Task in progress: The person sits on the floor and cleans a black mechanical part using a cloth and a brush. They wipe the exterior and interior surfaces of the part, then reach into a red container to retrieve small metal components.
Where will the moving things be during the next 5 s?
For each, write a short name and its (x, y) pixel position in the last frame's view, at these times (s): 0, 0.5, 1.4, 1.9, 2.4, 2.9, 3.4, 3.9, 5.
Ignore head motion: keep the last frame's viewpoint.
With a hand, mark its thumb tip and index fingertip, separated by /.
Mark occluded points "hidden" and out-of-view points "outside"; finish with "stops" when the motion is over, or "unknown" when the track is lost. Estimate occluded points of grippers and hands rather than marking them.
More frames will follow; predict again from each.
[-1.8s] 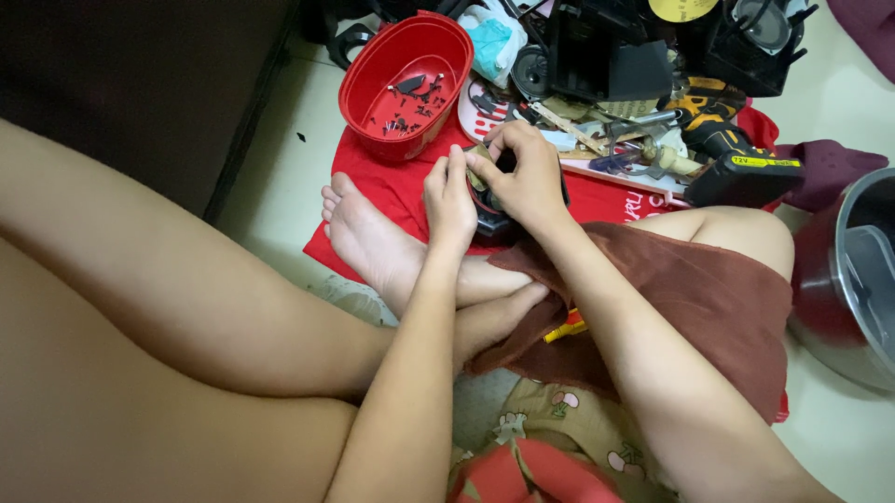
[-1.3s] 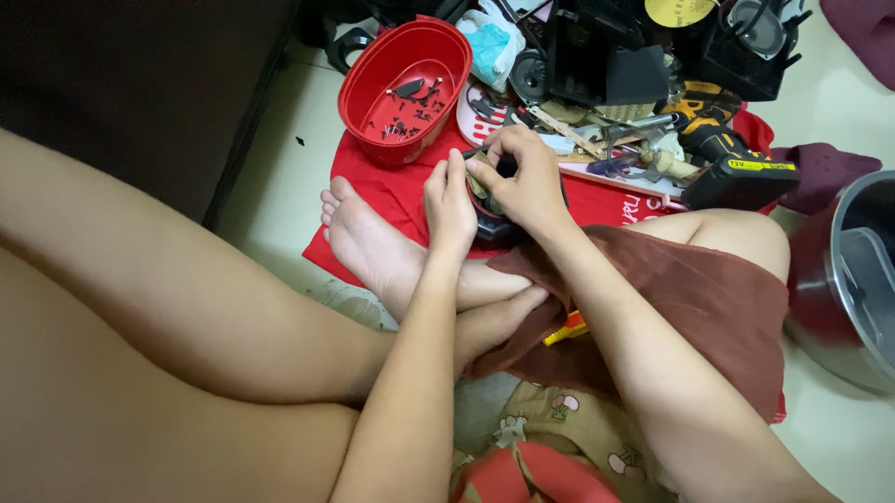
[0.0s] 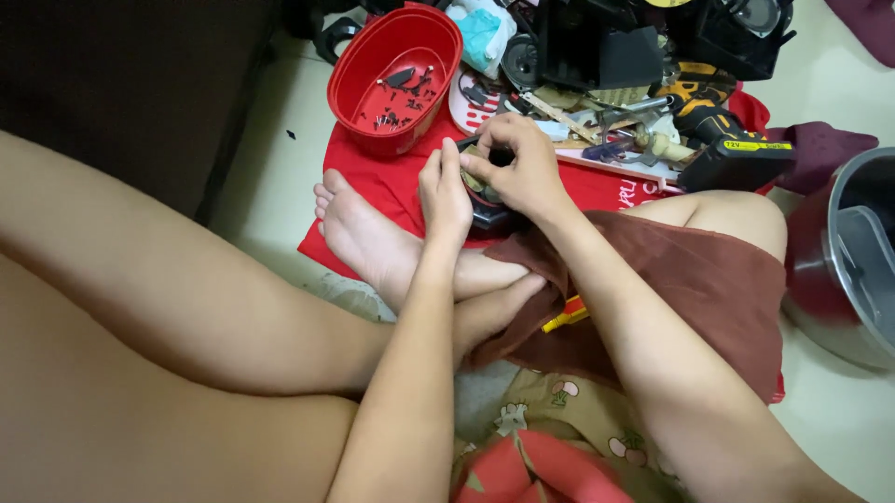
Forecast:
small olive-tan scrubbing cloth: (473, 173) (500, 154) (483, 189) (475, 188) (475, 184) (473, 183) (470, 181) (472, 177) (473, 172)
right hand: (463, 163)/(487, 165) (500, 139)/(522, 147) (478, 192)/(492, 178) (469, 182)/(476, 178) (470, 174)/(480, 173) (472, 168)/(480, 174) (467, 171)/(479, 171) (467, 165)/(482, 169) (474, 156)/(475, 160)

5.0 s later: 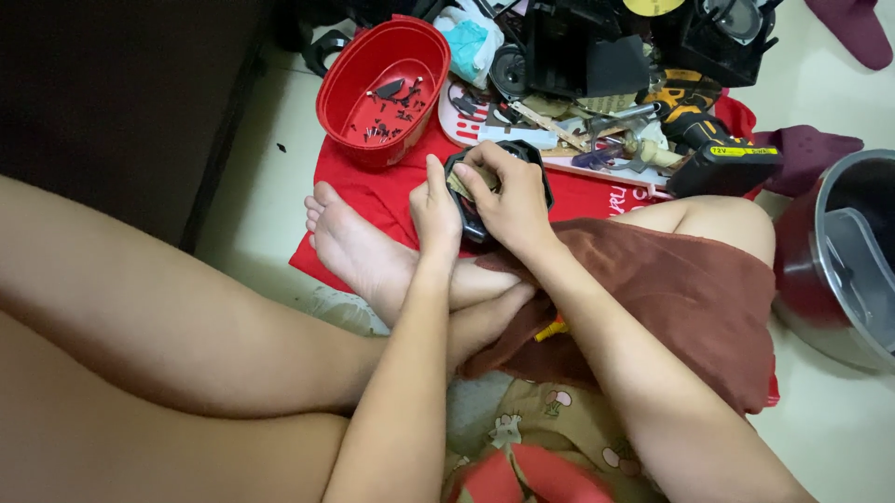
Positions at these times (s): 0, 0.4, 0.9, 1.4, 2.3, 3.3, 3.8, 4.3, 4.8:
small olive-tan scrubbing cloth: (460, 182) (464, 178) (467, 181) (469, 184) (478, 215) (481, 203) (474, 201) (473, 199) (464, 188)
right hand: (461, 166)/(462, 170) (463, 168)/(459, 166) (460, 176)/(467, 174) (460, 180)/(463, 177) (461, 208)/(468, 196) (462, 204)/(474, 194) (461, 196)/(473, 196) (458, 195)/(471, 198) (456, 176)/(472, 196)

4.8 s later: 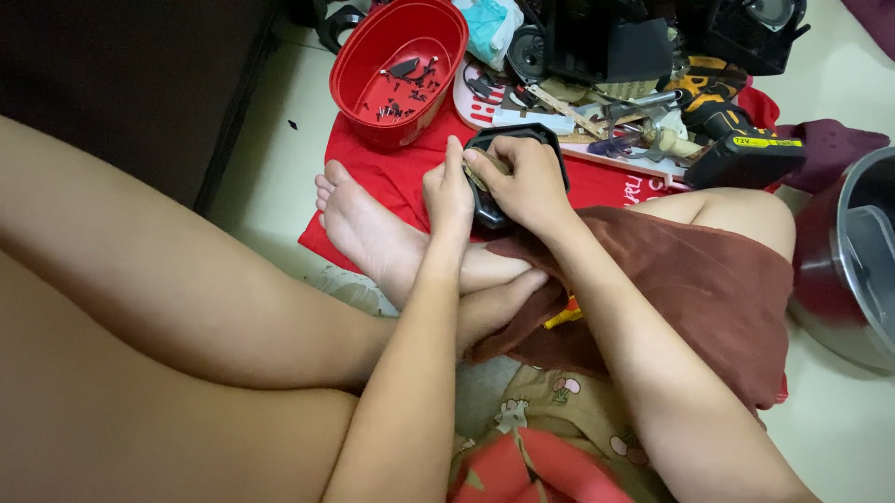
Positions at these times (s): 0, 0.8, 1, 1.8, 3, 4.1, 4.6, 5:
black octagonal speaker cover with red ring: (512, 175) (510, 174) (510, 174) (511, 174) (512, 174) (515, 176) (510, 160) (617, 122)
black speaker housing: (499, 215) (501, 215) (501, 215) (500, 216) (501, 216) (511, 192) (502, 179) (502, 179)
small olive-tan scrubbing cloth: (478, 169) (485, 181) (485, 180) (485, 181) (483, 178) (601, 194) (616, 189) (616, 189)
left hand: (454, 141)/(476, 165) (452, 144)/(478, 171) (452, 143)/(477, 169) (452, 142)/(477, 170) (454, 144)/(478, 169) (450, 147)/(476, 174) (438, 160)/(464, 187) (448, 159)/(464, 187)
right hand: (471, 157)/(486, 178) (471, 178)/(486, 185) (472, 178)/(486, 185) (472, 176)/(485, 184) (473, 170)/(485, 182) (584, 179)/(621, 148) (465, 196)/(520, 117) (699, 107)/(622, 77)

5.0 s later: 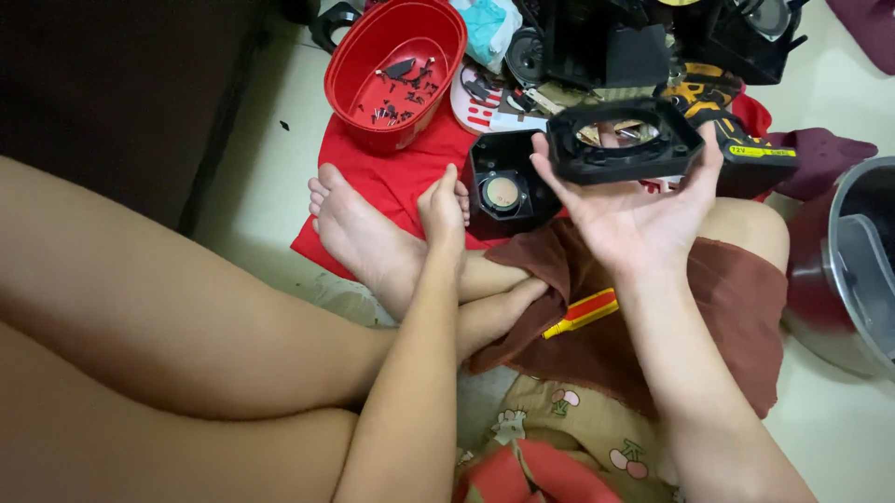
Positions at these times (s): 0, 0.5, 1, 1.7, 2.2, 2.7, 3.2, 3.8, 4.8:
black octagonal speaker cover with red ring: (622, 140) (634, 162) (557, 174) (518, 170) (514, 168) (516, 164) (515, 165) (511, 162) (520, 164)
left hand: (446, 167)/(462, 195) (452, 175)/(462, 197) (455, 177)/(465, 195) (463, 180)/(470, 196) stops
right hand: (707, 128)/(628, 94) (712, 143)/(622, 150) (528, 232)/(596, 127) (474, 203)/(534, 118) (469, 204)/(529, 124) (468, 197)/(525, 119) (462, 194)/(521, 120) (455, 190)/(503, 120) (465, 191)/(506, 126)

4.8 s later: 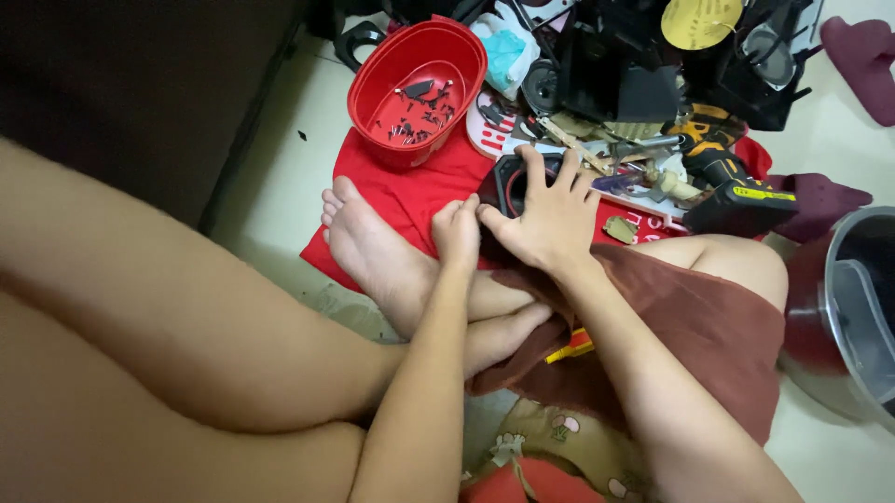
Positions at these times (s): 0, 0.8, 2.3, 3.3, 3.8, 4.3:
left hand: (471, 197)/(476, 210) (536, 169)/(520, 118) (542, 185)/(518, 144) (635, 177)/(590, 112) (607, 187)/(562, 129) (590, 182)/(546, 140)
right hand: (479, 210)/(522, 151) (612, 37)/(592, 71) (656, 166)/(631, 216) (676, 214)/(642, 238) (653, 208)/(617, 238) (628, 205)/(600, 234)

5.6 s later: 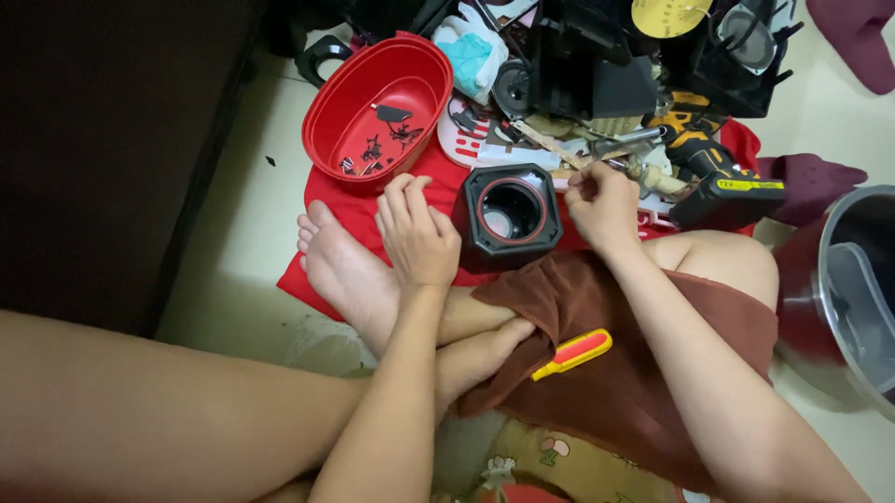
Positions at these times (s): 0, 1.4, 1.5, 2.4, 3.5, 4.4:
screwdriver with beige wrapped handle: (660, 180) (643, 167) (641, 166) (720, 185) (601, 202) (516, 224)
left hand: (432, 208)/(430, 176) (434, 216)/(449, 207) (435, 216)/(450, 207) (435, 222)/(443, 217) (425, 226)/(432, 222) (420, 224)/(431, 221)
right hand: (573, 192)/(570, 184) (660, 180)/(662, 179) (659, 179)/(663, 171) (746, 193)/(721, 184) (558, 216)/(593, 207) (480, 237)/(487, 220)

